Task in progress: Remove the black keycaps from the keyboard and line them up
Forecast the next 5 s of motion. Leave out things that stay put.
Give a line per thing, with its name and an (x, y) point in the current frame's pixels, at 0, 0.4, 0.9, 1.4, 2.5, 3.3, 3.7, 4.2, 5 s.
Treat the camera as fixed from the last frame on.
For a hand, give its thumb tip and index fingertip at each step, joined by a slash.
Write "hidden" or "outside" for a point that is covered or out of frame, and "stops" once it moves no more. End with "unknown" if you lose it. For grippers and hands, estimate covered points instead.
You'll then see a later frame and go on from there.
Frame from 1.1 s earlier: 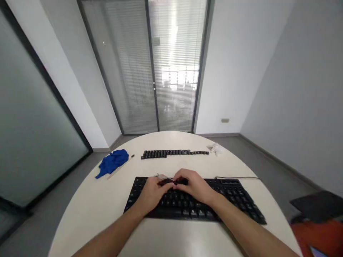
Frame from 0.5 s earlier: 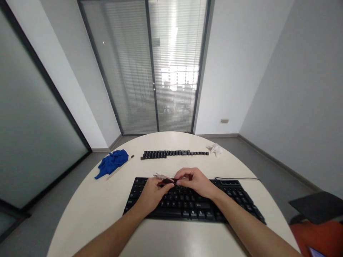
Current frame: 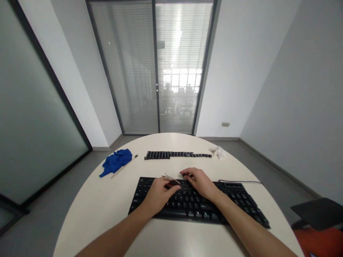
black keycap: (185, 176) (177, 166) (172, 155) stops
left hand: (180, 186)/(181, 186) (180, 186)/(181, 186) (180, 186)/(181, 186) (180, 186)/(181, 186) (181, 186)/(181, 187) (177, 186)/(174, 191) (178, 188)/(174, 192) (177, 188)/(176, 192) (179, 191)/(179, 194)
right hand: (186, 176)/(180, 174) (182, 167)/(175, 164) (176, 158)/(172, 153) (175, 158)/(171, 153) (180, 165)/(180, 166) (184, 194)/(177, 188) (183, 193)/(178, 190) stops

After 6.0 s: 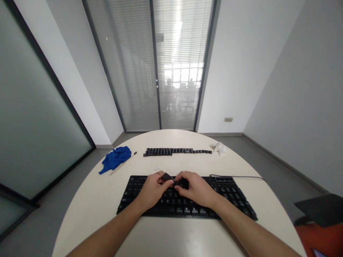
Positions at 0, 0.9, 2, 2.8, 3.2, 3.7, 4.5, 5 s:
black keycap: (175, 183) (175, 183) (178, 175) (180, 171) (177, 159) (175, 159) (174, 154) (174, 153)
right hand: (177, 188)/(175, 184) (177, 188)/(172, 183) (181, 174)/(176, 172) (181, 171)/(179, 170) (178, 160)/(177, 159) (178, 160)/(175, 159) (176, 156)/(174, 155) (177, 155)/(174, 153)

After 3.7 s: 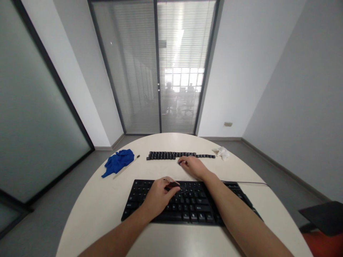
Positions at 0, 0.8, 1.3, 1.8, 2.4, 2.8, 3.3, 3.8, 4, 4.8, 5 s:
wire keycap puller with black handle: (172, 184) (172, 185) (172, 185) (172, 185) (171, 178) (178, 179) (181, 178) (176, 173) (178, 175) stops
left hand: (180, 187)/(180, 188) (180, 187)/(180, 187) (179, 186)/(180, 187) (179, 186)/(180, 186) (178, 181)/(177, 183) (182, 183)/(178, 188) (184, 182)/(180, 187) (183, 177)/(180, 180) (184, 179)/(182, 183) stops
right hand: (183, 164)/(179, 163) (181, 160)/(178, 158) (181, 159)/(178, 157) (181, 159)/(178, 157) (187, 175)/(186, 170) (190, 186)/(185, 179) (190, 184)/(184, 179) (187, 189)/(183, 185) stops

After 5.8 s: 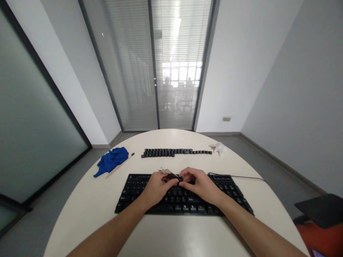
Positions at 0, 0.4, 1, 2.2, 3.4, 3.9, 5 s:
black keycap: (181, 178) (182, 178) (183, 179) (181, 173) (179, 158) (177, 155) (176, 154)
right hand: (181, 184)/(179, 178) (182, 180)/(181, 179) (185, 181)/(180, 178) (184, 175)/(179, 170) (181, 157)/(177, 156) (180, 155)/(176, 154) (179, 155)/(175, 153)

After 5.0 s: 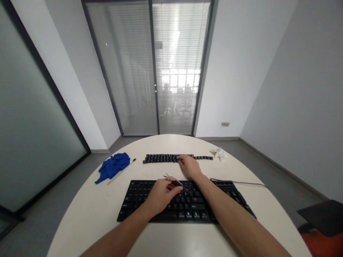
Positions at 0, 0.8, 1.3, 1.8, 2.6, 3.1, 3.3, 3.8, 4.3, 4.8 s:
wire keycap puller with black handle: (175, 183) (175, 182) (182, 185) (183, 182) (177, 179) (176, 177) (176, 177) (177, 178) stops
black keycap: hidden hidden hidden hidden (186, 187) (186, 189) (185, 190) (185, 188) (186, 182) (190, 176)
right hand: (181, 161)/(177, 158) (188, 179)/(185, 175) (191, 186)/(186, 183) (191, 187)/(186, 183) (188, 192)/(184, 187) (188, 193)/(183, 189) (189, 194)/(182, 190) (187, 191)/(179, 185) (186, 183)/(183, 179) (190, 177)/(187, 174)

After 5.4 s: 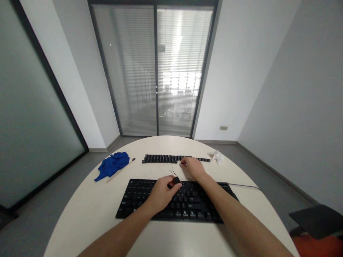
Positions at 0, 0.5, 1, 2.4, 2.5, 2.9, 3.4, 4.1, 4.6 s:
wire keycap puller with black handle: (176, 180) (176, 180) (176, 180) (176, 178) (176, 178) (180, 185) (180, 183) (176, 179) (176, 182)
left hand: (181, 184)/(179, 189) (181, 183)/(180, 188) (182, 184)/(180, 189) (181, 182)/(179, 188) (181, 183)/(180, 187) (184, 190)/(182, 192) (183, 187)/(179, 193) stops
right hand: (182, 164)/(182, 164) (182, 164)/(181, 161) (182, 164)/(181, 160) (186, 188)/(183, 182) (186, 188)/(183, 182) (187, 188)/(184, 182) (187, 188)/(183, 183) (186, 195)/(183, 191) (187, 192)/(185, 188)

